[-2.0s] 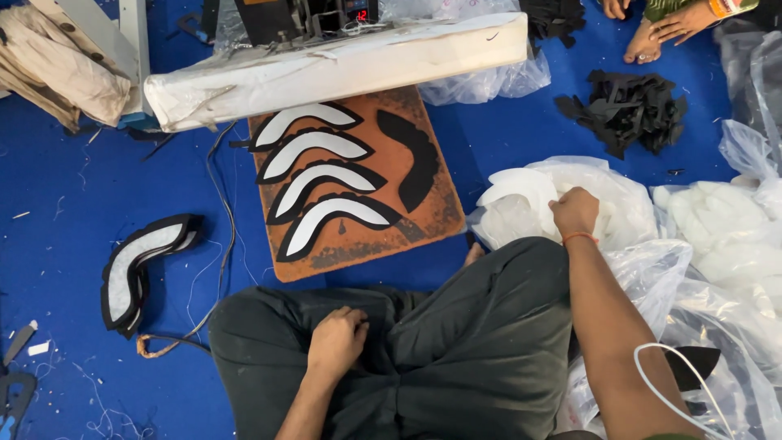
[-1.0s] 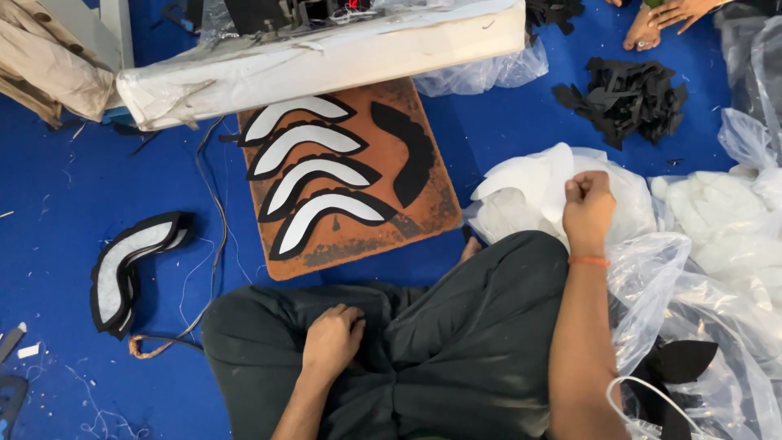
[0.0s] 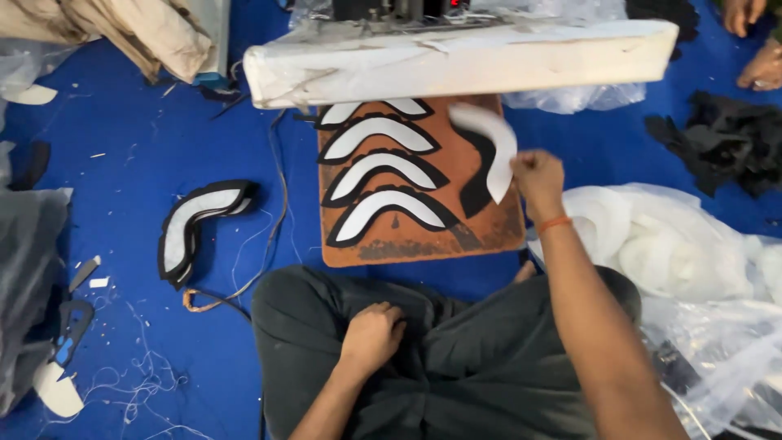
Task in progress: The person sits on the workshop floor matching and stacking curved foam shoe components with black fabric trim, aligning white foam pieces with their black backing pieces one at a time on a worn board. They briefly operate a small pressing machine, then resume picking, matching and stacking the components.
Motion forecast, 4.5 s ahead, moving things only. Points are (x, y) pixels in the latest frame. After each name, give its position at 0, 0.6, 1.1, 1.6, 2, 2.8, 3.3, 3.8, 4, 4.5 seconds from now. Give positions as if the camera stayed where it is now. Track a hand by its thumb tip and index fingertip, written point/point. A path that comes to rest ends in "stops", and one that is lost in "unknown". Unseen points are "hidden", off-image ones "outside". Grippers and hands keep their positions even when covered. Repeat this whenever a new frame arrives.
curved white foam piece: (502, 138) (488, 153) (490, 153) (489, 153) (488, 154) (482, 149) (483, 151) (478, 150) stops
left hand: (402, 326)/(400, 319) (403, 328)/(401, 321) (403, 328)/(401, 321) (404, 327)/(403, 321) (403, 327)/(402, 321) (475, 218)/(469, 196) (473, 214)/(470, 196) (481, 226)/(472, 207) (483, 232)/(475, 213) (484, 227)/(473, 202)
right hand: (512, 160)/(513, 161) (494, 177)/(497, 167) (491, 176)/(497, 167) (486, 181)/(491, 169) (486, 182)/(489, 168) (485, 184)/(490, 170) (486, 181)/(494, 163) (482, 180)/(494, 164) (481, 178)/(492, 160) (481, 178)/(488, 166)

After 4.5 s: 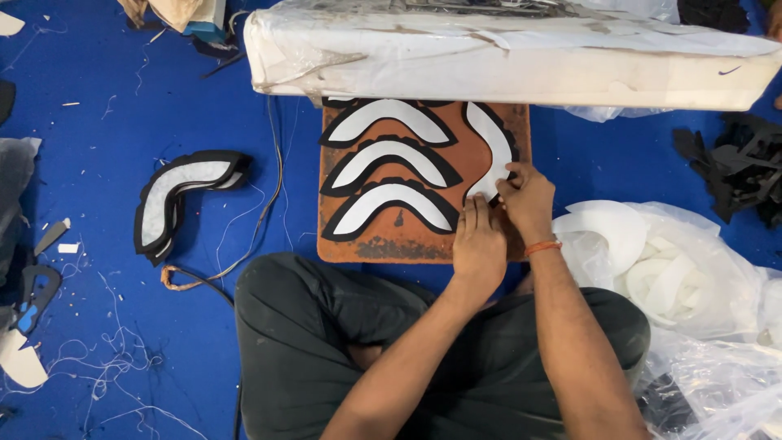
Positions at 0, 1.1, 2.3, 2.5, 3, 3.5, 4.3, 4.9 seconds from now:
right hand: (499, 181)/(508, 168) (499, 179)/(509, 163) (497, 155)/(514, 149) (502, 151)/(510, 151) stops

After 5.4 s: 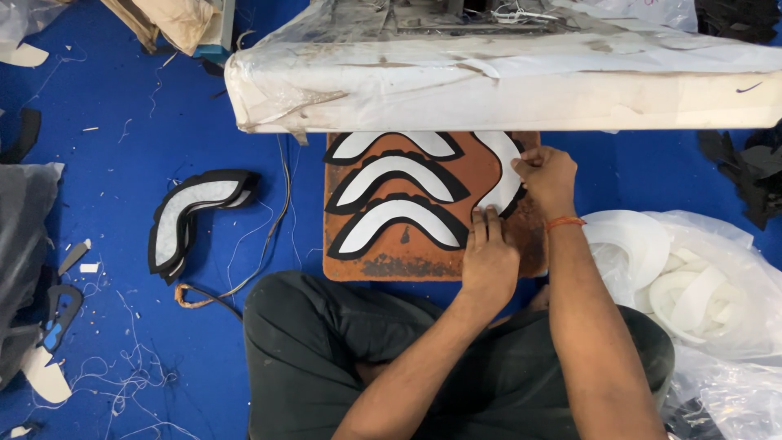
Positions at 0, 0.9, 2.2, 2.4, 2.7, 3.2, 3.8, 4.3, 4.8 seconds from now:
curved white foam piece: (508, 165) (513, 162) (507, 186) (507, 186) hidden hidden hidden hidden hidden
heat press lid with handle: (506, 76) (506, 76) hidden hidden (387, 225) (425, 230) (442, 197) (451, 194) (454, 200)
left hand: (502, 254)/(498, 229) (504, 253)/(501, 223) (374, 339)/(374, 335) (374, 337)/(372, 335) (373, 344)/(371, 340) (466, 318)/(469, 305) (489, 262)/(460, 262) (493, 266)/(464, 249) (497, 271)/(473, 253)

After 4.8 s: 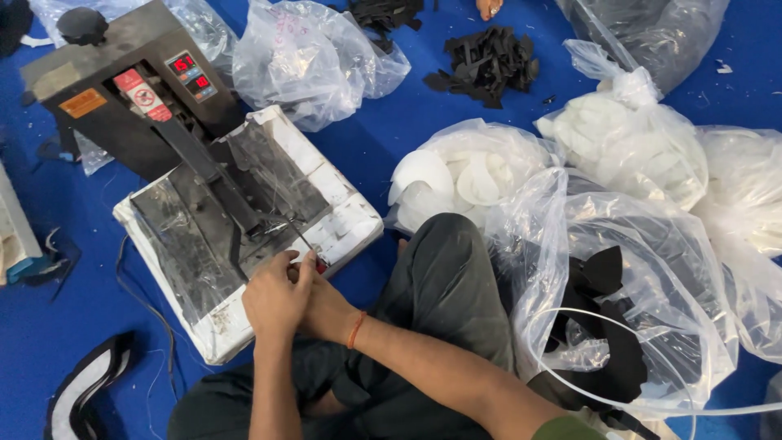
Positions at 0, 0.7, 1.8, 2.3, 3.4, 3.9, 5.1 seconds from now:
heat press lid with handle: (248, 229) (234, 222) (200, 236) (213, 233) (230, 227) (213, 241) (210, 243)
left hand: (312, 254)/(294, 256) (308, 258)/(291, 267) (310, 254)/(299, 252) (296, 257)/(290, 254) (288, 287)/(285, 276) (281, 302)/(272, 285) (367, 360)/(359, 361)
right hand: (285, 309)/(276, 291) (282, 309)/(269, 285) (300, 270)/(298, 249) (297, 268)/(300, 252) (291, 270)/(303, 271) (271, 282)/(277, 284) (261, 313)/(249, 301)

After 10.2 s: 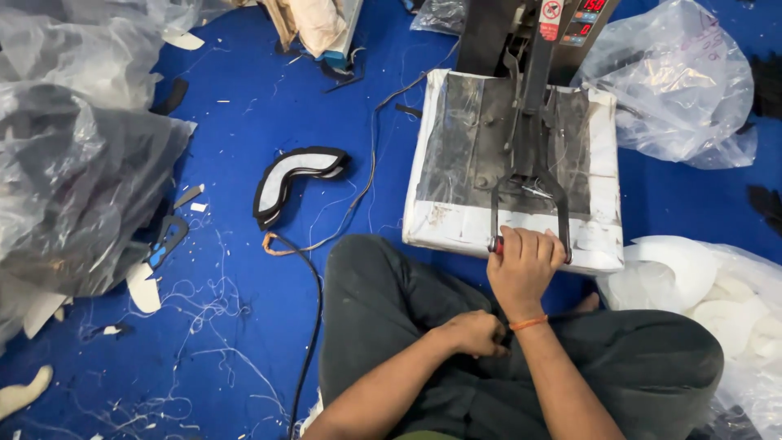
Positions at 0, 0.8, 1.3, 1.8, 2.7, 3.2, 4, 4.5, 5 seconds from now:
curved white foam piece: hidden hidden hidden hidden hidden hidden (562, 119) (525, 209) (554, 205)
heat press lid with handle: (516, 166) (529, 148) hidden hidden (594, 79) stops
curved black fabric piece with white foam: hidden hidden (513, 162) (513, 162) (516, 177) (521, 178) (533, 176) stops
left hand: (506, 357)/(491, 350) (496, 355)/(479, 349) (498, 358)/(484, 349) (495, 352)/(484, 344) (468, 258)/(466, 254) (480, 244)/(478, 241) (533, 116)/(534, 111) (518, 255)/(524, 252) (539, 264)/(533, 262)
right hand: (500, 245)/(504, 229) (646, 105)/(658, 72) unknown

